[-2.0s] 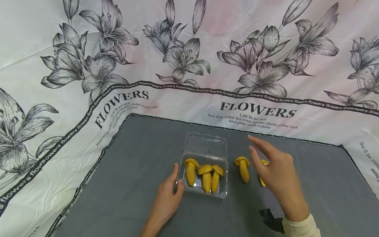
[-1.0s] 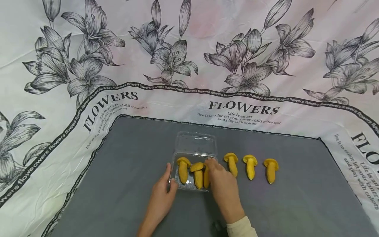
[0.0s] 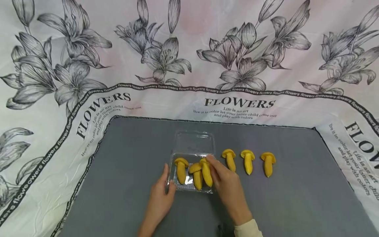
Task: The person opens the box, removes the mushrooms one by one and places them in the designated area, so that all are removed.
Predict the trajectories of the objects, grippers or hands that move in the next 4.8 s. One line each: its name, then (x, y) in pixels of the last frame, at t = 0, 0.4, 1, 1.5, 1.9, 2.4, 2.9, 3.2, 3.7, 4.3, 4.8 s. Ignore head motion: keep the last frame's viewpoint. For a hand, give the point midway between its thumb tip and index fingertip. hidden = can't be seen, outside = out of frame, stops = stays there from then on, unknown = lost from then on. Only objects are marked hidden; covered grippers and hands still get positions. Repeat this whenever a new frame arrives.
yellow mushroom: (206, 172) (231, 182) (237, 190) (232, 194) (230, 196) (234, 200) (234, 202) (234, 203) (235, 221) stops
right hand: (212, 164) (238, 167) (244, 173) (238, 175) (237, 176) (240, 179) (241, 179) (241, 179) (240, 171) (212, 167) (202, 169)

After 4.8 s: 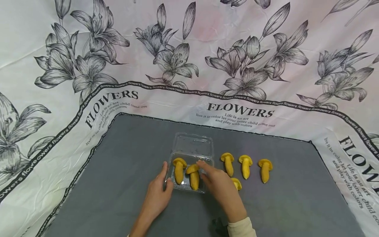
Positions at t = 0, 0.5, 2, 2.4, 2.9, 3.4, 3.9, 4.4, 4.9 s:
yellow mushroom: (194, 177) (194, 177) (194, 176) (202, 173) (214, 173) (237, 176) (250, 183) (252, 189) (252, 191)
right hand: (202, 168) (199, 168) (199, 167) (207, 165) (220, 164) (242, 166) (255, 172) (257, 177) (257, 179)

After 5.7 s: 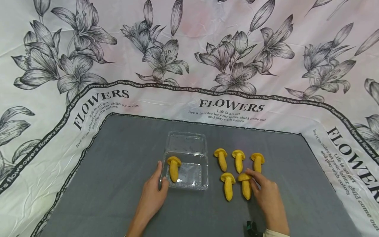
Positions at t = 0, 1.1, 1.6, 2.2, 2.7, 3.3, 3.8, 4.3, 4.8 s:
right hand: (250, 174) (252, 173) (241, 158) (218, 153) (201, 157) (188, 162) (182, 162) (180, 165) (179, 164)

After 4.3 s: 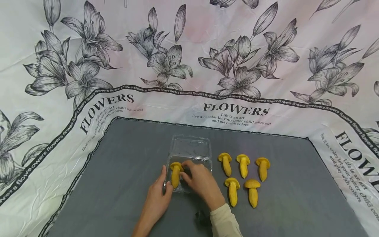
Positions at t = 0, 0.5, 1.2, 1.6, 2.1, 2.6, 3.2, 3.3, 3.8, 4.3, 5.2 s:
yellow mushroom: (175, 174) (174, 176) (178, 177) (179, 177) (187, 171) (196, 169) (215, 167) (219, 167) (243, 169) (265, 177) (270, 192)
right hand: (184, 169) (182, 168) (183, 168) (184, 166) (191, 161) (199, 159) (218, 158) (223, 158) (247, 160) (273, 167) (278, 182)

